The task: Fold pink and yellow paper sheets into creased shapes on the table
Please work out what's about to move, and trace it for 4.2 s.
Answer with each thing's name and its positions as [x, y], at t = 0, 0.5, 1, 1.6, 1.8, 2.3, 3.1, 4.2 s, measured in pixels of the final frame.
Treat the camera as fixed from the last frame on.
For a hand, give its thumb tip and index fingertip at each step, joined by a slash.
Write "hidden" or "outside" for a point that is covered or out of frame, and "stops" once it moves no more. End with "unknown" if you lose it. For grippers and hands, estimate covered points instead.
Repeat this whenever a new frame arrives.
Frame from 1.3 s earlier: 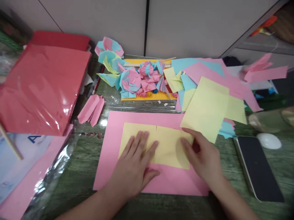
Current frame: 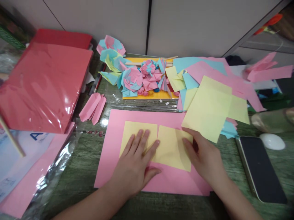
yellow paper piece: [139, 142] [143, 140] [143, 139] [142, 139] [142, 138] [142, 139] [144, 141] [162, 159]
yellow paper piece: [174, 149] [178, 145] [178, 142] [178, 142] [178, 142] [179, 141] [201, 121] [201, 121]
left hand: [160, 170]/[159, 142] [160, 175]/[164, 148] [159, 174]/[163, 147] [160, 174]/[163, 148] [160, 175]/[164, 150] unknown
right hand: [187, 140]/[184, 130] [190, 138]/[189, 128] [190, 139]/[191, 125] [192, 139]/[191, 126] [192, 139]/[192, 126] [193, 138]/[192, 125] [230, 131]/[277, 110] [181, 164]/[171, 164]

